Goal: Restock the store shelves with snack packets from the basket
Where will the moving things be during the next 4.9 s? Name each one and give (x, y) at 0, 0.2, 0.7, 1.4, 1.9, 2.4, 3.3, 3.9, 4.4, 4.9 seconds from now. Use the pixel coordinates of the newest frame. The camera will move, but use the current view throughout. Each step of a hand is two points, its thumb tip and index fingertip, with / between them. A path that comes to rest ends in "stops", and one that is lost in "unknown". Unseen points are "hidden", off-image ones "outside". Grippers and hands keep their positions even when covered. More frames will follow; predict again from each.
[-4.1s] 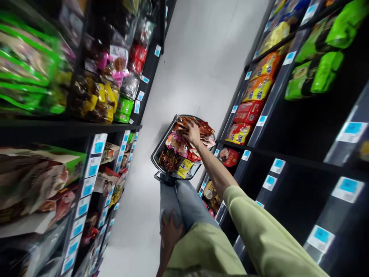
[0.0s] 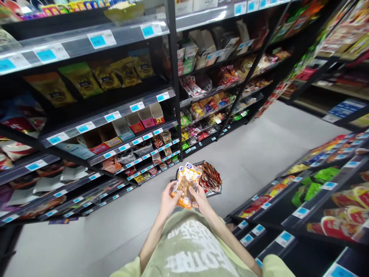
bunch of orange and white snack packets: (186, 184) (186, 184) (178, 184) (184, 187) (181, 183) (179, 181) (180, 185) (178, 186) (168, 187) (175, 191)
left hand: (182, 190)/(178, 184) (179, 188)/(175, 188) (169, 186)/(163, 190) (179, 195)/(180, 191) (173, 185)/(164, 179) (171, 186)/(167, 178) (186, 193)/(179, 184) (182, 192)/(175, 183) (173, 186)/(165, 182) (165, 185)/(173, 184)
right hand: (189, 187)/(189, 182) (190, 188)/(189, 182) (189, 189)/(188, 184) (183, 192)/(185, 188) (195, 185)/(193, 183) (199, 181)/(197, 182) (189, 186)/(190, 192) (187, 187)/(184, 186) (206, 180)/(203, 180) (185, 192)/(182, 192)

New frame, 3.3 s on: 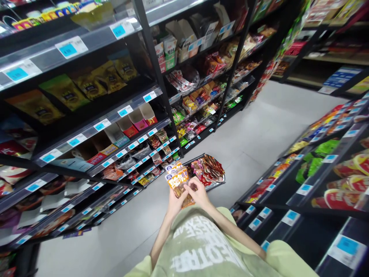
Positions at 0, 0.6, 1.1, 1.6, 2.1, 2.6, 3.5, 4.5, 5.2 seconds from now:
bunch of orange and white snack packets: (179, 182) (178, 184) (169, 187) (175, 190) (173, 191) (183, 188) (185, 186) (189, 183) (193, 181)
left hand: (186, 190)/(179, 182) (182, 189)/(175, 182) (173, 185)/(165, 182) (165, 186)/(173, 183) (171, 188)/(167, 183) (181, 186)/(180, 180) (171, 187)/(173, 180) (177, 189)/(177, 185) (187, 200)/(181, 186)
right hand: (188, 183)/(190, 188) (187, 183)/(184, 183) (204, 173)/(202, 174) (185, 188)/(183, 189) (196, 177)/(195, 175) (184, 189)/(185, 182) (175, 201)/(178, 190) (178, 191)/(187, 183) (183, 187)/(191, 179)

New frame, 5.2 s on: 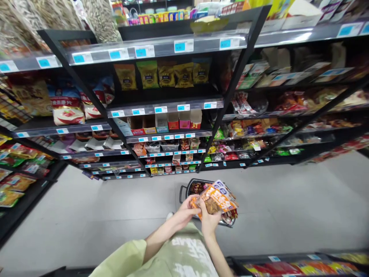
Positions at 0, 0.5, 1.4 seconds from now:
left hand: (202, 213)/(199, 197) (200, 209)/(199, 194) (196, 200)/(195, 195)

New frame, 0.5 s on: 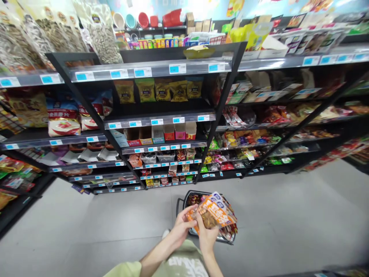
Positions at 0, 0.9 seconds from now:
left hand: (197, 225)/(195, 207) (193, 214)/(192, 209)

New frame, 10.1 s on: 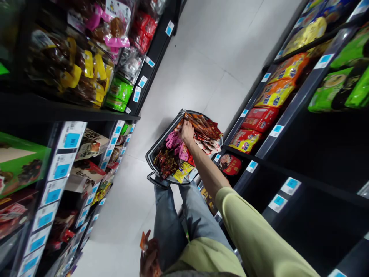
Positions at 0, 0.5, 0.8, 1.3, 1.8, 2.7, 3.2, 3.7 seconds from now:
bunch of orange and white snack packets: (146, 248) (146, 246) (146, 247) (146, 249) (150, 255) hidden hidden hidden
right hand: (180, 132)/(183, 121) (179, 142)/(177, 133) (169, 145)/(168, 138) (195, 135)/(195, 131) (198, 142)/(197, 137) unknown

